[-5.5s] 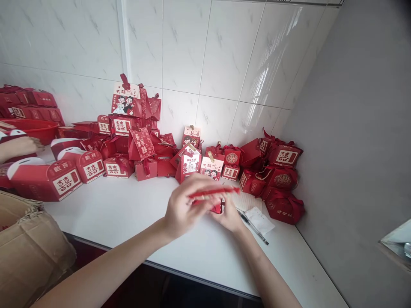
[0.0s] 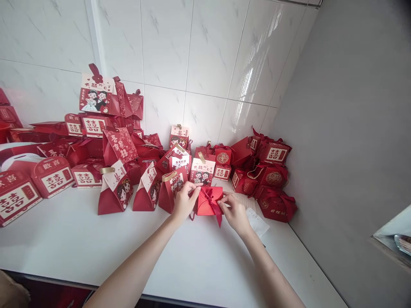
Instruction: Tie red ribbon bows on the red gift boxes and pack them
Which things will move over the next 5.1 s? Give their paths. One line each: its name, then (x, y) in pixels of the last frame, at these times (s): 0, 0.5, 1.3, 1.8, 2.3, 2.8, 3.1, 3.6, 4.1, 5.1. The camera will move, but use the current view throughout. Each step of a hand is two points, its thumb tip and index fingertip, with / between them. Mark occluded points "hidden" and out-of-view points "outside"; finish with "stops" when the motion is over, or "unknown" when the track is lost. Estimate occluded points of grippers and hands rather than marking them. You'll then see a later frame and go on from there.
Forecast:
red gift box with gold emblem and ribbon: (209, 202) (208, 204) (203, 201) (202, 211) (191, 300) (189, 292) (191, 288) (196, 289) (195, 290) (196, 283)
left hand: (199, 188)/(195, 192) (192, 183)/(189, 188) (191, 158)/(196, 156) (212, 143)/(214, 151) (211, 148)/(207, 154) (177, 246)/(172, 245) (179, 264)/(167, 259) (186, 291)/(165, 279) (182, 278)/(170, 275) (182, 268)/(170, 269)
right hand: (219, 201)/(220, 206) (221, 200)/(222, 204) (240, 170)/(238, 164) (222, 152)/(226, 162) (219, 161)/(226, 167) (245, 265)/(252, 263) (231, 267)/(236, 274) (211, 269)/(224, 261) (218, 274)/(221, 276) (222, 276)/(226, 278)

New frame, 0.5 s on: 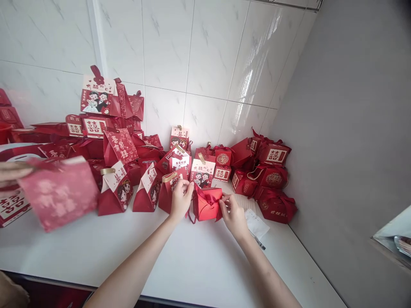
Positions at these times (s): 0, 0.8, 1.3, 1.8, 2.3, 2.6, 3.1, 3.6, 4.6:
red gift box with gold emblem and ribbon: (208, 204) (203, 202) (202, 211) (191, 300) (189, 293) (191, 288) (195, 289) (195, 290) (196, 283)
left hand: (193, 184)/(190, 188) (191, 159)/(197, 157) (212, 143)/(214, 152) (211, 148)/(207, 155) (177, 247)/(172, 245) (179, 264)/(167, 259) (186, 291)/(165, 279) (182, 278)/(170, 275) (182, 269)/(170, 269)
right hand: (221, 200)/(222, 205) (240, 171)/(238, 165) (222, 152)/(225, 162) (219, 161)/(226, 167) (245, 266)/(252, 263) (231, 268)/(236, 275) (211, 269)/(224, 262) (218, 275)/(221, 276) (222, 276)/(226, 279)

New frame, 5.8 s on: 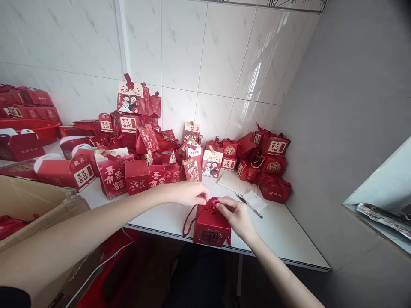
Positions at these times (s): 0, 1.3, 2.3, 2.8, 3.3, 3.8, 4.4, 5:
red gift box with gold emblem and ribbon: (212, 225) (212, 223) (222, 216) (220, 191) (218, 191) stops
left hand: (205, 201)/(206, 206) (215, 194)/(221, 198) (224, 196)/(223, 200) (219, 173)/(219, 181) (218, 174)/(216, 182) (217, 175)/(217, 181) (217, 176)/(219, 182) (216, 176)/(216, 184)
right hand: (216, 203)/(210, 204) (212, 204)/(218, 198) (226, 194)/(229, 197) (222, 175)/(225, 178) (221, 177)/(222, 180) (219, 176)/(221, 179) (224, 178)/(223, 181) (224, 180)/(222, 184)

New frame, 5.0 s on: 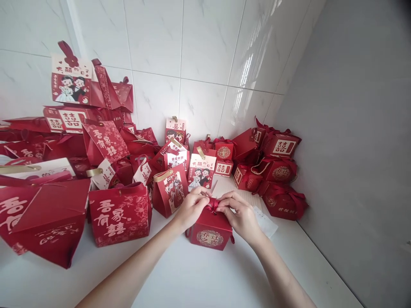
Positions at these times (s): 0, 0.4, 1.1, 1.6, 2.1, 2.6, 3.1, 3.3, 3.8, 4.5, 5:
red gift box with gold emblem and ribbon: (211, 228) (209, 221) (212, 223) (212, 225) (212, 224) (213, 224) (213, 222) (214, 222) (215, 223) (217, 233) (216, 236)
left hand: (207, 196)/(207, 207) (201, 196)/(199, 206) (204, 202)/(204, 206) (205, 206)/(202, 210) (204, 209)/(197, 210) (200, 208)/(195, 210) (201, 209)/(194, 210) (201, 210)/(195, 210) (201, 210)/(209, 200) (202, 213)/(224, 202) (205, 215)/(222, 204)
right hand: (218, 203)/(216, 208) (230, 199)/(224, 204) (221, 209)/(219, 213) (218, 213)/(218, 209) (227, 204)/(221, 212) (228, 210)/(228, 219) (227, 209)/(230, 224) (227, 209)/(226, 218) (231, 198)/(230, 202) (215, 196)/(216, 198) (225, 238)/(232, 226)

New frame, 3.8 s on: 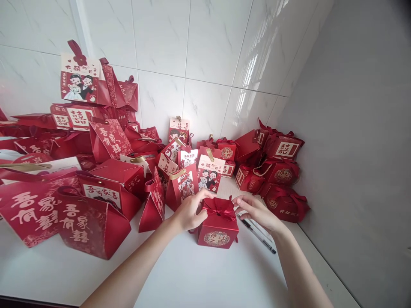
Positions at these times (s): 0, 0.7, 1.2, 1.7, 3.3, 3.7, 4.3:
red gift box with gold emblem and ribbon: (218, 224) (220, 234) (219, 237) (221, 239) hidden (220, 239) (219, 236)
left hand: (204, 211)/(212, 201) (206, 214)/(227, 203) (208, 216)/(225, 206) (209, 218)/(224, 206) outside (215, 219)/(225, 205) (209, 216)/(224, 205)
right hand: (234, 200)/(233, 204) (218, 197)/(219, 200) (228, 239)/(235, 228) (228, 219)/(225, 222) unknown

